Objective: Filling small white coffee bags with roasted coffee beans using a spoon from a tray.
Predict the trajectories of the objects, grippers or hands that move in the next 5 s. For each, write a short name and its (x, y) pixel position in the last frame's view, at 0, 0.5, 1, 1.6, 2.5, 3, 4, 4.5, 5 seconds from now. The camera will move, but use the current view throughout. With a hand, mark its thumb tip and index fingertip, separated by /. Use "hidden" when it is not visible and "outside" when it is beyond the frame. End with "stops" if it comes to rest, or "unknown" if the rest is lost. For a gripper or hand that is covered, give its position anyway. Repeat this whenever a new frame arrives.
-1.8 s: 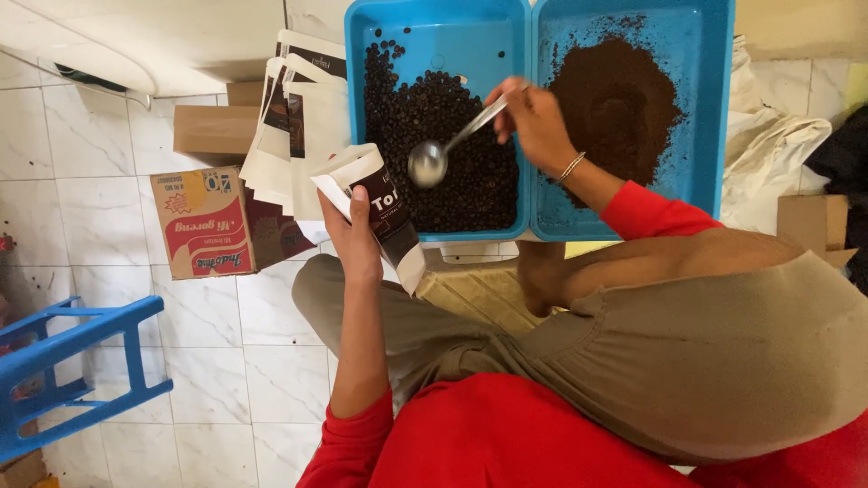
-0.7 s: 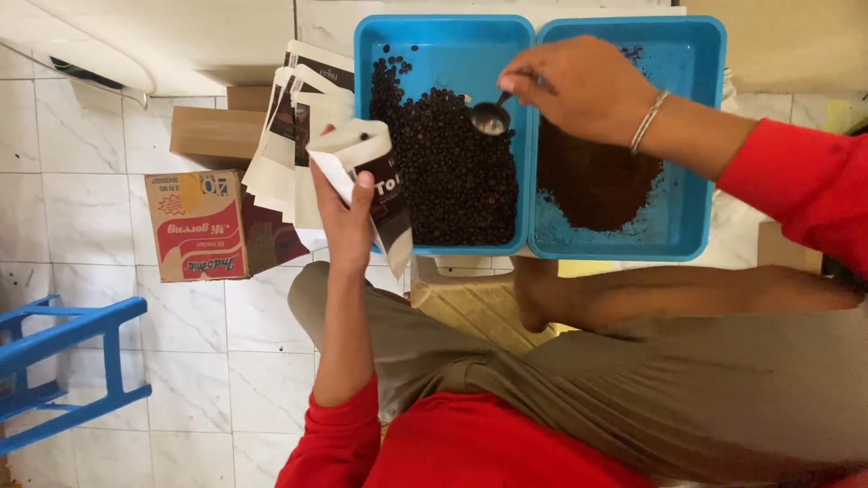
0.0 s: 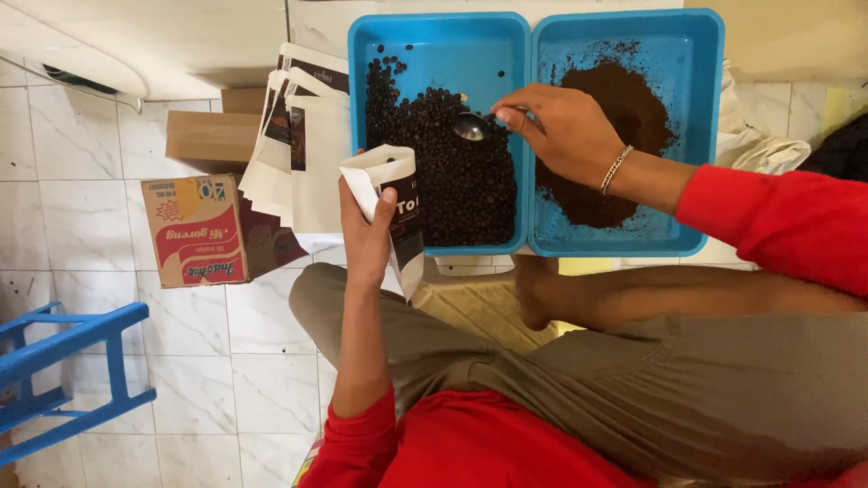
white coffee bag with dark label: (395, 211) (398, 215) (416, 237) (428, 231) stops
metal spoon: (488, 118) (489, 123) (498, 95) (485, 104) (469, 142) (463, 120) (497, 118) (469, 108) (458, 113)
left hand: (388, 188)/(361, 152) (394, 184)/(368, 151) (424, 194)/(409, 178) (420, 183)/(427, 164) (420, 184)/(438, 173) (413, 187)/(442, 179) stops
right hand: (501, 113)/(497, 110) (507, 109)/(501, 117) (540, 52)/(522, 71) (527, 54)/(505, 77) (495, 101)/(478, 125) (501, 91)/(479, 104) (517, 88)/(511, 99) (515, 63)/(492, 83) (494, 81)/(475, 96)

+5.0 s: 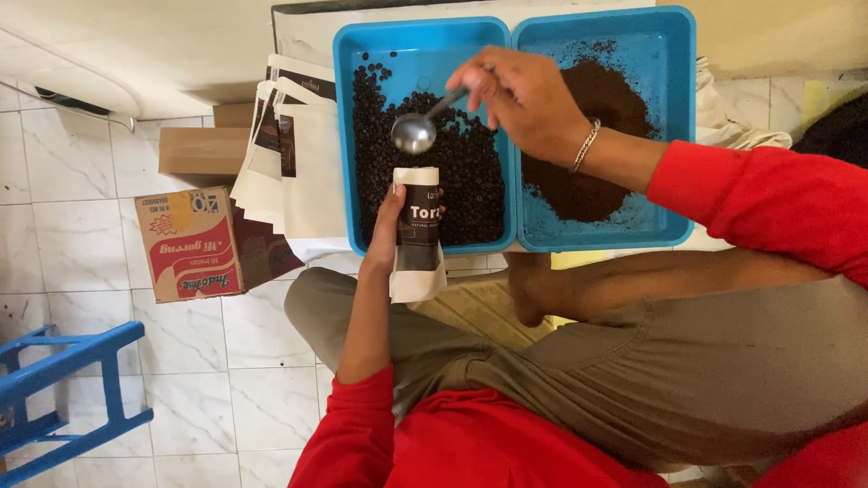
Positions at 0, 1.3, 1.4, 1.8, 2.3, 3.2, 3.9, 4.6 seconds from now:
metal spoon: (439, 107) (441, 122) (450, 97) (476, 121) (447, 119) (471, 124) (443, 135) (474, 109)
right hand: (471, 74)/(456, 91) (468, 86)/(453, 103) (478, 70)/(462, 87) (491, 90)/(481, 107) (488, 71)/(469, 94) (497, 79)/(484, 100) (473, 89)/(457, 110) (511, 54)/(494, 79)

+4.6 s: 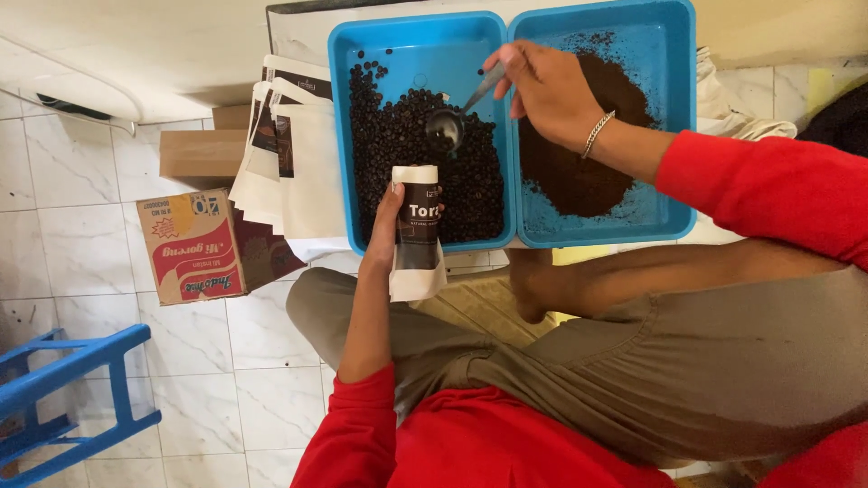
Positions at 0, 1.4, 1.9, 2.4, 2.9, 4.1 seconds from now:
metal spoon: (469, 104) (471, 107) (438, 124) (470, 129) (461, 99) (473, 119)
right hand: (505, 47)/(489, 74) (511, 43)/(491, 71) (469, 80)/(450, 100) (490, 93)/(476, 110) (506, 43)/(486, 67) (504, 64)/(488, 92)

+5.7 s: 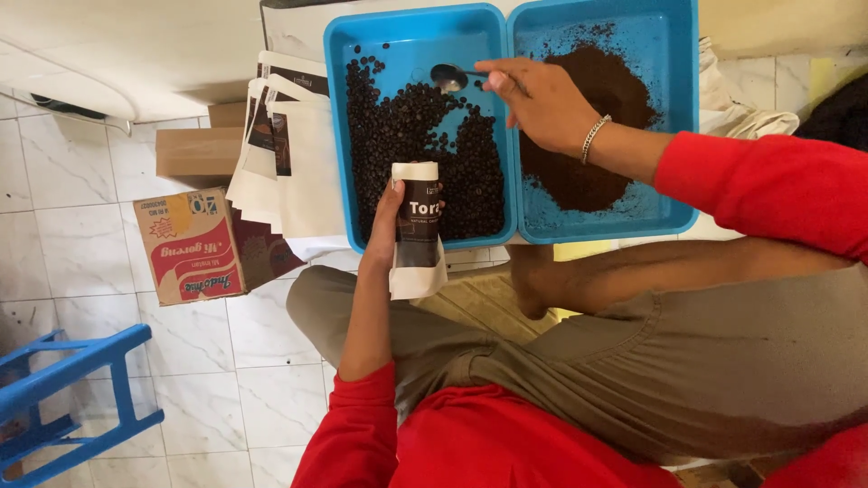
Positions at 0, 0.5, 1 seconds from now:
metal spoon: (475, 75) (469, 117) (464, 90)
right hand: (494, 74)/(478, 66) (490, 72)/(476, 92) (503, 35)/(483, 60)

